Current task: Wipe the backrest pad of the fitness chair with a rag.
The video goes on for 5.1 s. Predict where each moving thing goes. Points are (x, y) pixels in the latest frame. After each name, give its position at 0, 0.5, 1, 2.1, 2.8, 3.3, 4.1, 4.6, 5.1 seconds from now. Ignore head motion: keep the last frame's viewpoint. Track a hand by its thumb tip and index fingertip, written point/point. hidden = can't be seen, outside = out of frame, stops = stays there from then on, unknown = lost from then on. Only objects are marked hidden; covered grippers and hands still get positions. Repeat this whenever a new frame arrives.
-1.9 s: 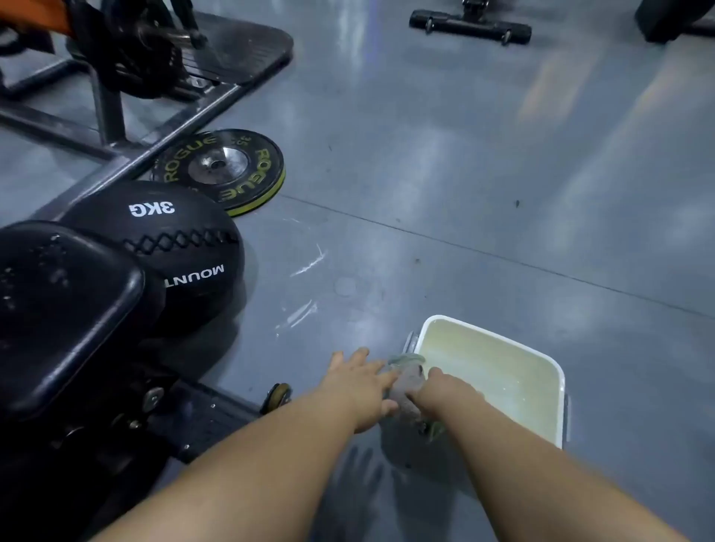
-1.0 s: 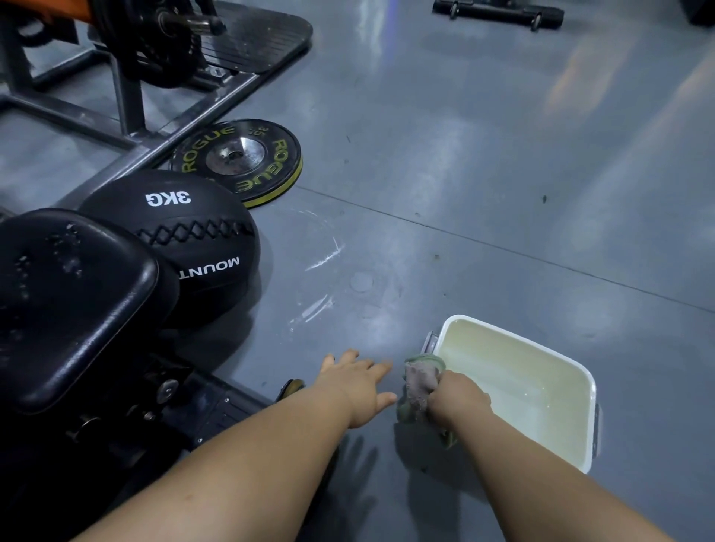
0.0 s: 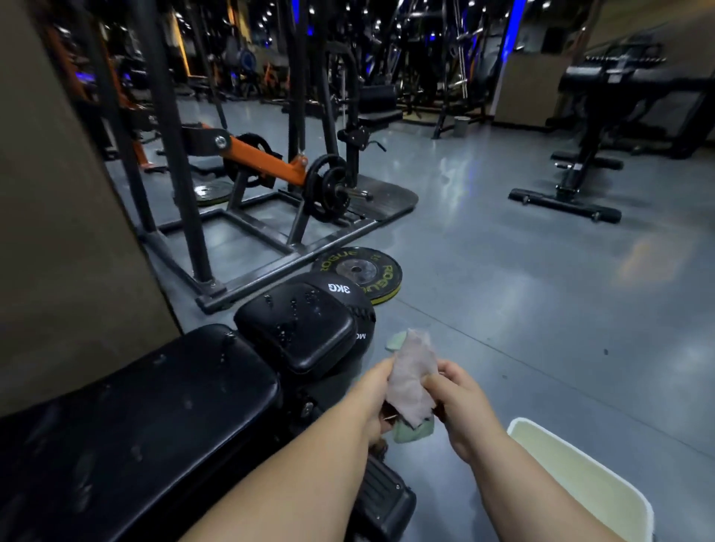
pale pinkish-gray rag: (411, 377) (296, 402) (204, 439) (279, 371) (279, 333) (275, 343) (285, 337) (295, 321) (321, 302)
light green cloth: (407, 419) (280, 395) (136, 427) (166, 418) (142, 432) stops
left hand: (403, 363)/(417, 382) (276, 390)/(286, 390) (85, 442)/(73, 450) (138, 408)/(117, 396) (264, 353)/(255, 329) (260, 350)/(254, 329) (262, 349)/(265, 323) stops
right hand: (421, 384)/(415, 370) (308, 421)/(326, 406) (208, 440)/(215, 418) (273, 371)/(272, 366) (283, 342)/(276, 339) (282, 362)/(268, 350) (287, 365)/(274, 350) (295, 339)/(284, 328) (320, 312)/(310, 302)

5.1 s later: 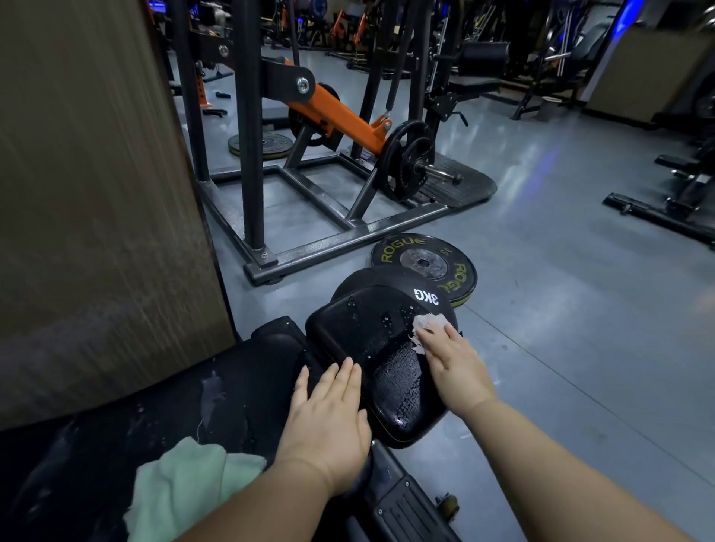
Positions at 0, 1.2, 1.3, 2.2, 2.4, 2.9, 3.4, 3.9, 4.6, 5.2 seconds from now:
pale pinkish-gray rag: (431, 332) (401, 320) (395, 325) (376, 330) (398, 308) (374, 315) (350, 322) (324, 325) (317, 320) (344, 304)
right hand: (428, 345)/(413, 327) (403, 334)/(385, 314) (394, 343)/(374, 321) (385, 345)/(360, 327) (402, 324)/(384, 305) (385, 330)/(362, 314) (366, 338)/(340, 325) (336, 335)/(311, 326) (325, 329)/(299, 319) (352, 324)/(328, 305)

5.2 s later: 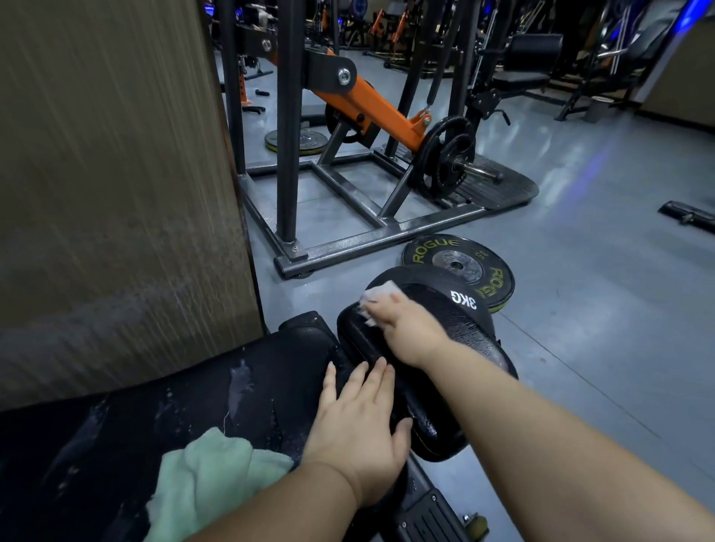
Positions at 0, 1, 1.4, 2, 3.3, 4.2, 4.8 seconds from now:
pale pinkish-gray rag: (380, 301) (409, 300) (413, 349) (433, 381) (446, 392) (509, 391) (457, 452)
left hand: (409, 412)/(392, 353) (408, 410)/(394, 352) (406, 411)/(393, 353) (414, 406)/(393, 354) (413, 414)/(395, 357) (488, 382)/(487, 342) (487, 385)/(490, 340)
right hand: (387, 323)/(363, 301) (416, 320)/(390, 296) (434, 371)/(401, 356) (454, 415)/(417, 391) (445, 416)/(434, 377) (493, 393)/(531, 374) (458, 447)/(487, 425)

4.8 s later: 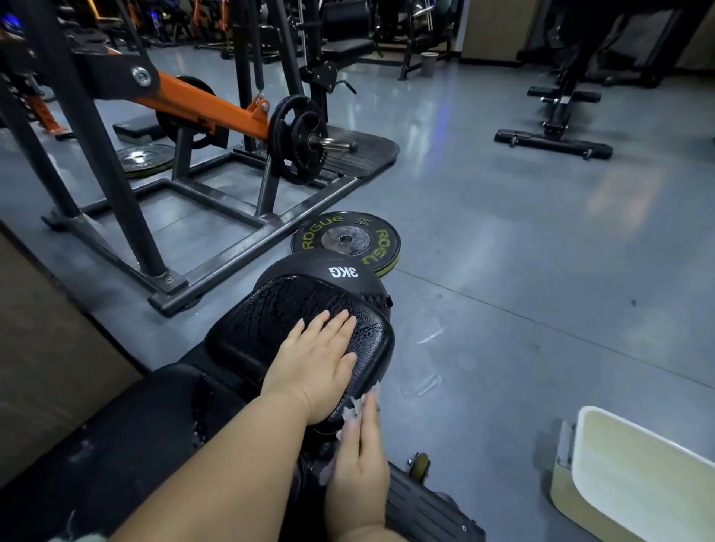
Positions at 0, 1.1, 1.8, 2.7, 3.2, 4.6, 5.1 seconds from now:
pale pinkish-gray rag: (351, 422) (386, 315) (368, 302) (384, 316) (335, 287) (277, 371) (279, 371)
left hand: (351, 351)/(355, 306) (352, 352)/(356, 310) (353, 346)/(353, 307) (353, 346)/(351, 308) (352, 346)/(350, 308) (310, 354)/(259, 364) (317, 348)/(266, 359)
right hand: (351, 417)/(371, 384) (387, 324)/(388, 301) (374, 305)/(360, 298) (388, 323)/(373, 308) (346, 294)/(331, 282) (327, 336)/(312, 322) (322, 333)/(308, 312)

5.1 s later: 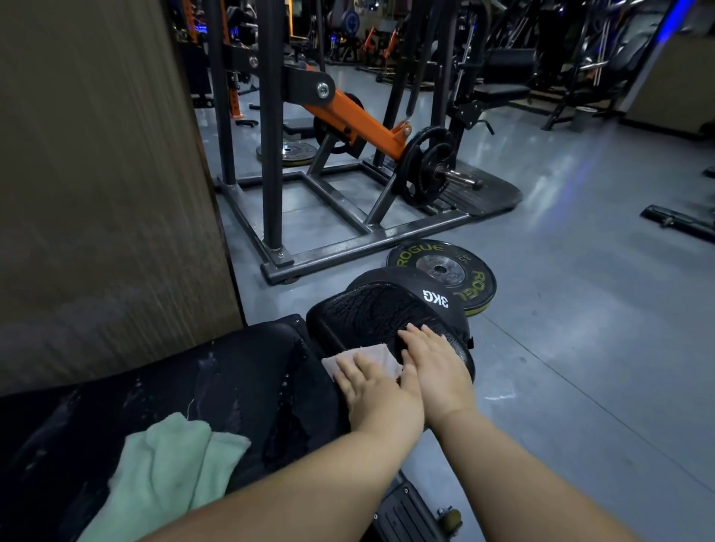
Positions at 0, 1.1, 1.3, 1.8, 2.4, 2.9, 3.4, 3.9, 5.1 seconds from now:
pale pinkish-gray rag: (362, 362) (325, 310) (325, 313) (348, 291) (351, 294) (356, 300) (375, 295) (392, 290) (377, 335)
left hand: (402, 356)/(353, 348) (356, 308)/(318, 299) (358, 318)/(323, 294) (352, 289)/(344, 299) (358, 301)/(360, 305) (362, 305)/(358, 303) (414, 286)/(401, 301) (390, 283)/(394, 285) (337, 304)/(347, 299)
right hand: (408, 344)/(400, 322) (409, 347)/(399, 328) (410, 347)/(399, 330) (410, 349)/(398, 337) (412, 350)/(401, 338) (413, 351)/(402, 340) (411, 353)/(401, 339) (416, 354)/(401, 339) (342, 350)/(336, 323)

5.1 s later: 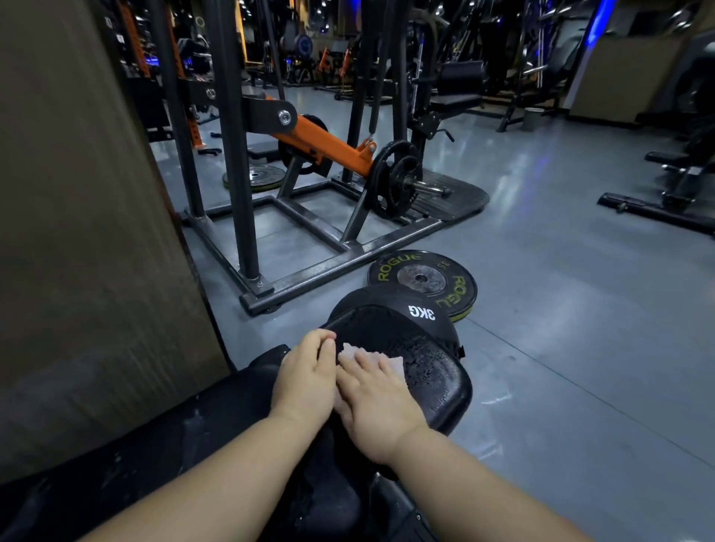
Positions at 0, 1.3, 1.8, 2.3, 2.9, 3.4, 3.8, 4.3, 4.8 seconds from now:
pale pinkish-gray rag: (371, 364) (421, 351) (420, 360) (435, 432) (449, 418) (467, 376) (438, 336) (451, 353) (407, 333)
left hand: (326, 338)/(335, 331) (367, 361)/(360, 329) stops
right hand: (337, 386)/(327, 357) (433, 354)/(425, 329) (430, 372)/(416, 345) (429, 434)/(459, 421) (444, 419)/(461, 412) (463, 380)/(466, 380) (438, 330)/(437, 351) (451, 345)/(441, 353) (395, 359)/(398, 330)

